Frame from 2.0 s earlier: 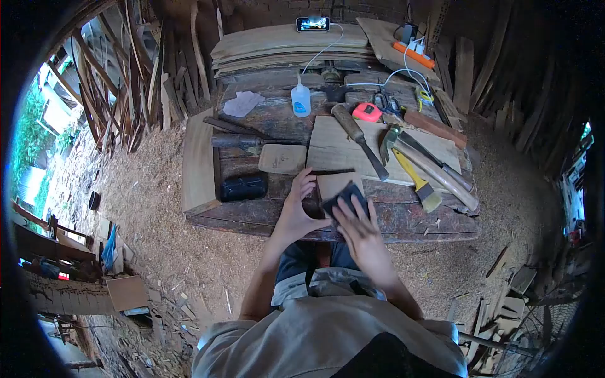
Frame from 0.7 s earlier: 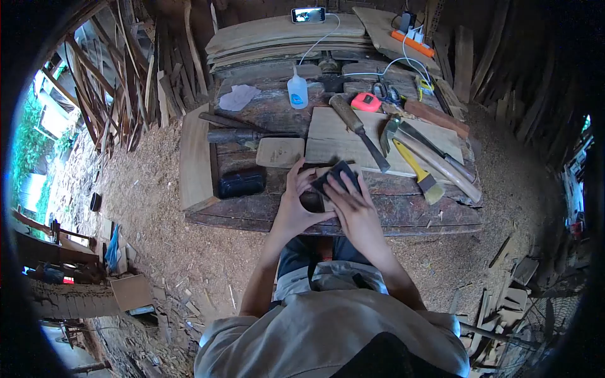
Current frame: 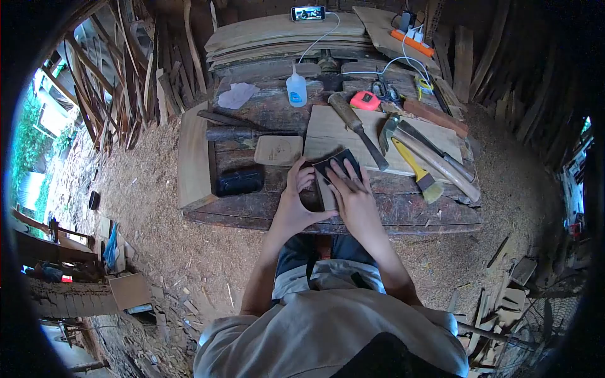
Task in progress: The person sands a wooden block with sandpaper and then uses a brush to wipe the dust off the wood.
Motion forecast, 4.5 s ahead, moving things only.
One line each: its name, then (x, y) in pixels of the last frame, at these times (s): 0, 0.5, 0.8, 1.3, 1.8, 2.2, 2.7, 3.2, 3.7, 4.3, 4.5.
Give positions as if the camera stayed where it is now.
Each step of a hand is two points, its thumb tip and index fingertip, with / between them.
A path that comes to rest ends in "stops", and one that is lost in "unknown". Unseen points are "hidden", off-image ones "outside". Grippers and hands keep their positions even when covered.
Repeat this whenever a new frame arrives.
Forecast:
thick wooden block: (338, 187) (338, 186) (338, 186) (336, 189) (352, 182) (345, 178) stops
dark sandpaper piece: (337, 169) (329, 166) (335, 192) (349, 164) (356, 179) (345, 162) (353, 155) (356, 156) (357, 159) (358, 168) (354, 151)
left hand: (335, 215)/(304, 158) (333, 213)/(302, 157) (333, 213)/(300, 157) (337, 218)/(305, 158) (358, 201)/(327, 136) (357, 203)/(322, 137) (358, 202)/(318, 135) (356, 205)/(316, 137) (355, 204)/(315, 138) (357, 205)/(318, 137) (357, 205)/(322, 136)
right hand: (334, 193)/(331, 171) (324, 189)/(322, 169) (334, 220)/(328, 201) (346, 180)/(343, 163) (355, 209)/(348, 184) (345, 189)/(339, 165) (345, 180)/(341, 157) (352, 178)/(348, 155) (351, 182)/(346, 161) (356, 192)/(351, 171) (351, 172)/(348, 152)

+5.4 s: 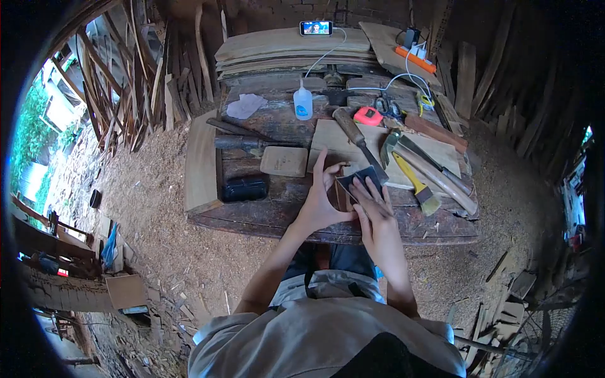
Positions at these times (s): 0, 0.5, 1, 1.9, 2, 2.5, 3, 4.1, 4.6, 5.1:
dark sandpaper piece: (361, 185) (361, 187) (354, 189) (348, 180) (352, 192) (351, 199) (355, 194) (379, 188) (368, 199) (361, 202)
left hand: (359, 213)/(323, 149) (358, 212)/(322, 149) (356, 213)/(323, 150) (356, 209)/(324, 148) (357, 209)/(323, 150) (356, 207)/(322, 150) (358, 210)/(320, 150) (360, 220)/(340, 156) (352, 224)/(325, 159) (351, 223)/(323, 158)
right hand: (357, 210)/(356, 188) (358, 211)/(353, 190) (352, 212)/(345, 193) (346, 211)/(343, 189) (349, 222)/(345, 200) (347, 229)/(343, 209) (350, 222)/(347, 201) (372, 206)/(370, 187) (365, 224)/(361, 203) (359, 227)/(354, 206)

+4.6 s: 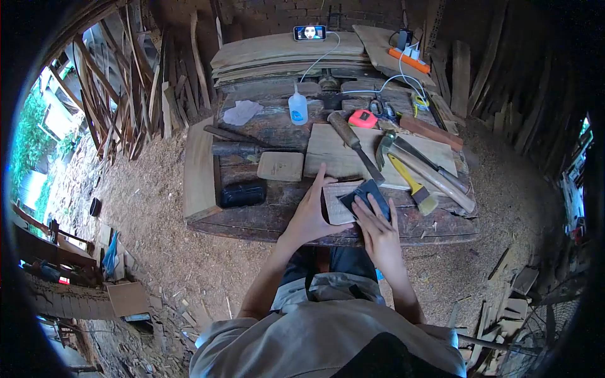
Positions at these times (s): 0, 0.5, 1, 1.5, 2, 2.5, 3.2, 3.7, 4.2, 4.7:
dark sandpaper piece: (364, 200) (358, 204) (355, 201) (350, 186) (348, 181) (348, 179) (347, 180) (353, 177) (344, 176) (345, 186)
left hand: (350, 226)/(320, 163) (348, 225)/(318, 162) (348, 225)/(317, 163) (346, 226)/(317, 165) (346, 225)/(317, 165) (347, 226)/(313, 164) (347, 224)/(304, 162) (348, 228)/(303, 163) (347, 227)/(298, 165) (346, 226)/(297, 164)
right hand: (362, 225)/(357, 205) (356, 229)/(350, 208) (354, 225)/(345, 207) (349, 211)/(341, 192) (346, 202)/(339, 185) (347, 203)/(342, 185) (345, 203)/(337, 182) (351, 200)/(345, 181) (344, 202)/(338, 182) (345, 209)/(338, 189)

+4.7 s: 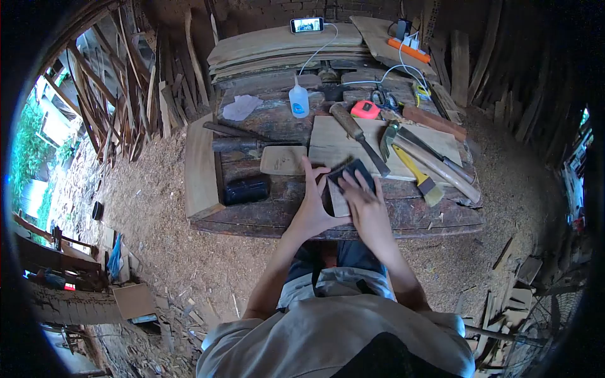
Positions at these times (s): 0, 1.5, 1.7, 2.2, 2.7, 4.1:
dark sandpaper piece: (351, 179) (352, 196) (341, 176) (343, 176) (346, 178) (385, 180)
right hand: (352, 202)/(343, 182) (345, 225)/(335, 210) (339, 205)/(329, 189) (335, 200)/(327, 186) (340, 201)/(332, 186) (367, 206)/(363, 185)

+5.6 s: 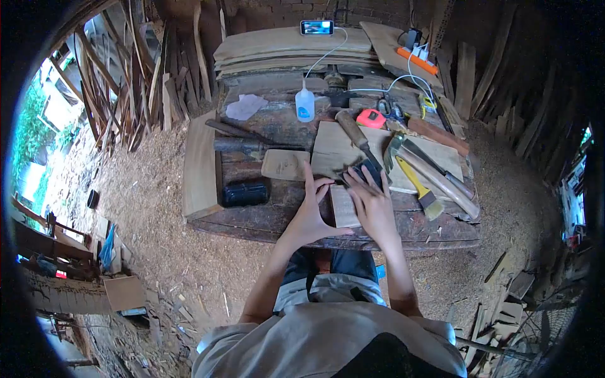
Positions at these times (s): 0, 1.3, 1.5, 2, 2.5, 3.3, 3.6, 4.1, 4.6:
dark sandpaper piece: (363, 177) (350, 211) (352, 204) (350, 204) (349, 201) (366, 205) (373, 198) (375, 181) (448, 160)
left hand: (351, 231)/(303, 164) (348, 231)/(303, 164) (348, 230)/(304, 163) (350, 231)/(306, 165) (349, 230)/(306, 164) (352, 233)/(313, 165) (355, 225)/(307, 150) (370, 220)/(317, 150) (361, 228)/(333, 160)
right hand: (354, 193)/(351, 177) (343, 239)/(338, 217) (343, 229)/(337, 209) (343, 232)/(334, 218) (344, 228)/(336, 216) (362, 229)/(354, 214) (372, 221)/(364, 205) (366, 209)/(357, 189) (436, 162)/(437, 155)

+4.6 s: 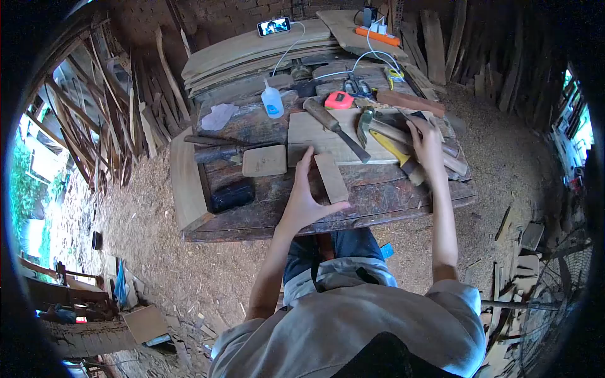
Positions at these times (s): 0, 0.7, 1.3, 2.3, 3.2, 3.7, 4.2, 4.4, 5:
thick wooden block: (331, 179) (330, 178) (333, 177) (328, 174) (312, 170) (317, 173) (311, 173) (300, 173) (302, 169)
yellow-handled brush: (402, 158) (396, 156) (402, 151) (348, 136) (371, 135) (343, 137) (338, 144) (360, 142) (375, 141)
left hand: (346, 205)/(303, 145) (339, 206)/(314, 153) (341, 201)/(316, 153) (337, 199)/(313, 149) (320, 197)/(284, 150) (323, 201)/(285, 154) (318, 200)/(277, 155) (311, 199)/(266, 158) (311, 196)/(266, 155)
right hand: (409, 127)/(409, 119) (396, 166)/(404, 153) (395, 150)/(398, 148) (341, 133)/(343, 135) (367, 126)/(367, 131) (339, 131)/(343, 136) (335, 136)/(339, 142) (354, 134)/(355, 140) (370, 133)/(372, 137)

